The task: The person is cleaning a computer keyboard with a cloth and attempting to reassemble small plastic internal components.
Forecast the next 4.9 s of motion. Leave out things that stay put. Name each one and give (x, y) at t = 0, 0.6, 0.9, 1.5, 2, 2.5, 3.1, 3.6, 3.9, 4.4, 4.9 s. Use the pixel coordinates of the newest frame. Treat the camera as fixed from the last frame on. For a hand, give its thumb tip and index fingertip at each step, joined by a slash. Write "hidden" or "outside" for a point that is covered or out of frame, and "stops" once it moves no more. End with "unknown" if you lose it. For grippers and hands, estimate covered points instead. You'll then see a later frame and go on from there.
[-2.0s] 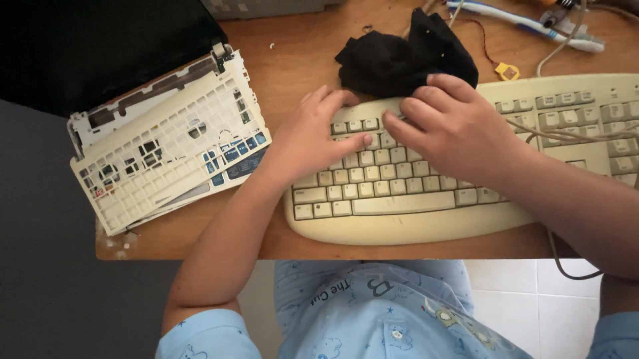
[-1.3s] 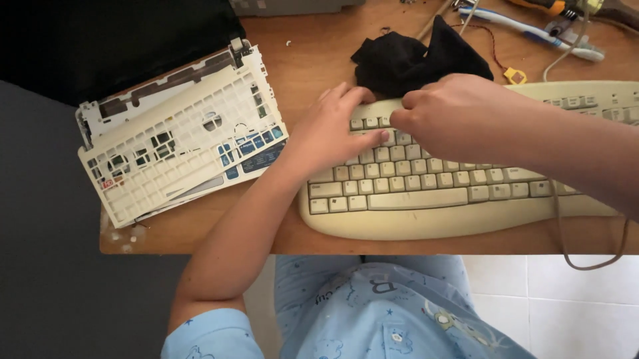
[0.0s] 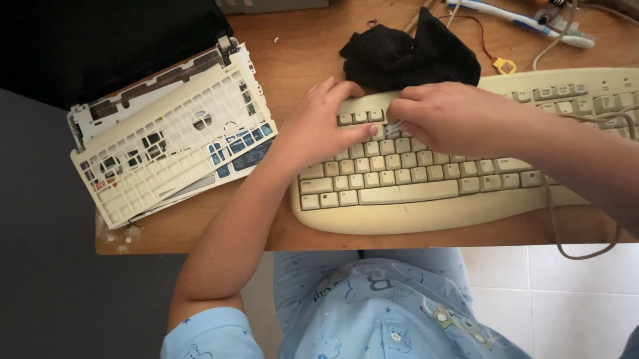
black cloth: (409, 56) (409, 56) (409, 56) (409, 56) (409, 56) (409, 56) (409, 56) (409, 56) (409, 56) (376, 75) (397, 66)
light blue flat strip tool: (393, 129) (388, 127) (386, 126) (385, 130) (385, 129) (387, 127) (387, 128) (402, 144) (412, 154) stops
cream keycap: (377, 132) (376, 130) (375, 132) (374, 133) (374, 131) (375, 131) (376, 130) (374, 115) (360, 83) (332, 109) (380, 97)
left hand: (374, 132)/(361, 99) (374, 140)/(371, 123) (373, 140)/(369, 127) (375, 137)/(369, 128) (375, 137)/(367, 128) (375, 138)/(370, 127) (376, 135)/(369, 127) (376, 118)/(373, 116) (363, 91)/(353, 81) (355, 108)/(351, 80) (377, 110)/(350, 58)
right hand: (407, 130)/(406, 121) (410, 129)/(397, 120) (407, 135)/(404, 123) (405, 138)/(400, 125) (405, 137)/(406, 121) (403, 141)/(408, 125) (406, 140)/(409, 129) (413, 135)/(408, 134) (398, 126)/(410, 78) (386, 100)/(383, 60) (405, 61)/(397, 41)

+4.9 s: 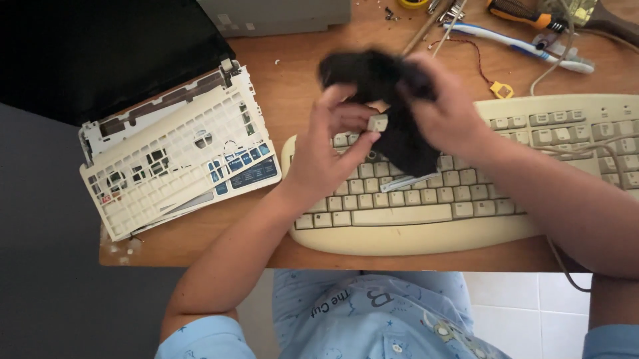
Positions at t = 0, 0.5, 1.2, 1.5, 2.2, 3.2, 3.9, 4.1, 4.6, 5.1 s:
black cloth: (389, 100) (363, 114) (378, 133) (390, 124) (388, 113) (425, 103) (379, 131) (381, 128) (413, 105) (408, 104)
cream keycap: (377, 124) hidden hidden hidden hidden (377, 181) (375, 151) (375, 142) (373, 116) (370, 124)
left hand: (374, 136)/(347, 87) (375, 149)/(358, 106) (368, 145)/(346, 82) (370, 142)/(352, 79) (379, 145)/(358, 82) (369, 193)/(385, 177) (377, 146)/(363, 139) (370, 143)/(367, 133) (376, 133)/(375, 107) (378, 138)/(367, 125)
right hand: (404, 86)/(396, 67) (401, 135)/(379, 103) (383, 134)/(380, 101) (389, 111)/(383, 100) (389, 106)/(396, 88) (470, 31)/(471, 12) (386, 145)/(378, 96) (390, 124)/(380, 102) (428, 118)/(429, 61) (411, 87)/(415, 71)

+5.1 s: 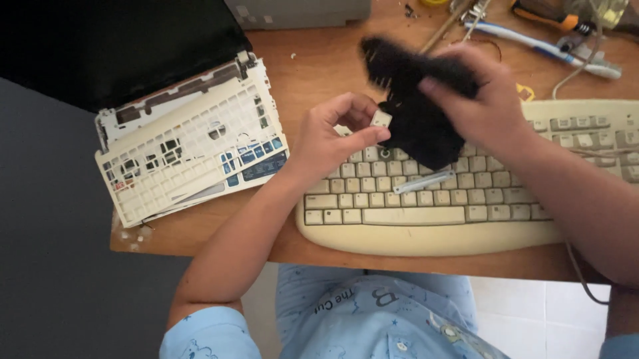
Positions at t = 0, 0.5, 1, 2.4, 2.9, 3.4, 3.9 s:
black cloth: (419, 102) (373, 113) (376, 107) (491, 74) (390, 90) (386, 84) (463, 83)
cream keycap: (380, 120) hidden hidden (373, 107) (379, 124) (384, 140) (388, 154)
left hand: (388, 134)/(377, 121) (372, 137)/(367, 115) (372, 122)/(369, 88) (381, 120)/(371, 107) (380, 124)/(377, 97) (379, 123)/(378, 99) (392, 157)/(393, 145)
right hand: (424, 84)/(429, 68) (421, 134)/(376, 92) (428, 132)/(393, 107) outside (433, 142)/(402, 95) (441, 124)/(395, 96) (507, 52)/(529, 6)

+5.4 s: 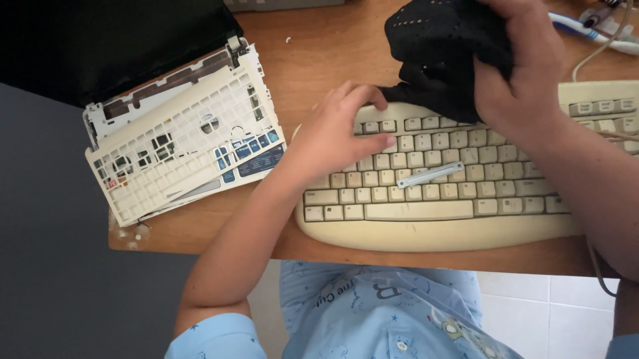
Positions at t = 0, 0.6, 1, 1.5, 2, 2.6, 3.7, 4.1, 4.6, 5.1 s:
black cloth: (441, 55) (428, 64) (430, 70) stops
light blue flat strip tool: (430, 175) (430, 175) (430, 175) (420, 128) (427, 140) hidden (424, 138) hidden hidden hidden
left hand: (390, 139)/(382, 112) (392, 143)/(385, 110) (390, 143)/(383, 109) (404, 136)/(386, 106) (406, 142)/(383, 106) (403, 140)/(382, 107) (406, 140)/(384, 105) (406, 140)/(383, 107) (401, 148)/(401, 135) (409, 151)/(401, 137)
right hand: (493, 54)/(482, 1) (467, 64)/(450, 2) (437, 148)/(423, 119) (445, 121)/(433, 122) (437, 144)/(435, 139) (425, 137)/(430, 144) (434, 141)/(440, 135) (434, 137)/(442, 146) (425, 147)/(425, 133) (433, 134)/(432, 135)

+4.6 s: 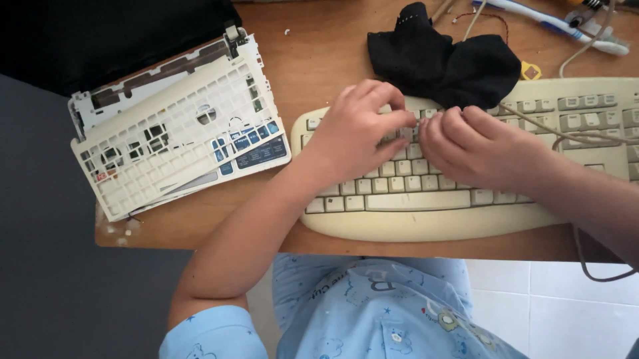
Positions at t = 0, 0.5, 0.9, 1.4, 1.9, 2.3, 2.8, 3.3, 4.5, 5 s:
black cloth: (441, 62) (441, 62) (441, 62) (428, 52) (419, 69) (429, 43) (416, 79) (431, 58) (453, 49) (452, 49)
cream keycap: (406, 134) (410, 134) (404, 104) (394, 87) (409, 105) (408, 105) (406, 101) (403, 96) (410, 132) (409, 132)
left hand: (405, 138)/(406, 125) (413, 141)/(405, 128) (401, 112)/(410, 93) (395, 99)/(399, 75) (412, 118)/(402, 75) (412, 116)/(393, 66) (403, 125)/(402, 107) (406, 112)/(410, 83) (407, 138)/(413, 125) (407, 139)/(413, 123)
right hand: (430, 136)/(430, 122) (437, 124)/(436, 126) (439, 161)/(434, 156) (467, 60)/(453, 37) (428, 89)/(430, 73) (449, 92)/(430, 86) (431, 130)/(414, 118) (484, 78)/(461, 49) (512, 33)/(475, 12) (507, 40)/(470, 21)

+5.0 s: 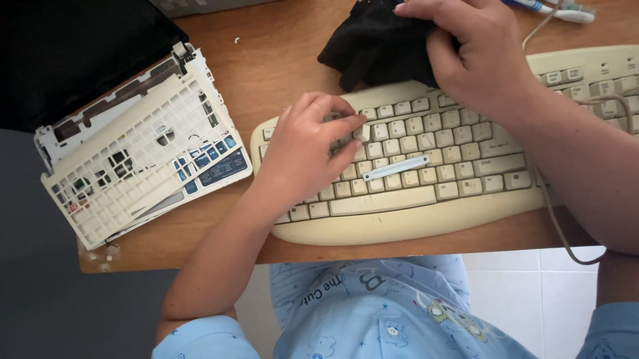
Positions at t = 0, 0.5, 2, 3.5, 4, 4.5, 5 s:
left hand: (358, 141)/(363, 123) (367, 140)/(357, 122) (347, 129)/(356, 124) (357, 139)/(353, 126) (350, 134)/(353, 127) (352, 126)/(352, 117) (354, 126)/(353, 109)
right hand: (444, 26)/(401, 11) (441, 28)/(400, 13) (436, 35)/(395, 21) (365, 137)/(365, 135) (374, 135)/(365, 137) (389, 130)/(366, 136) (389, 129)/(362, 140)

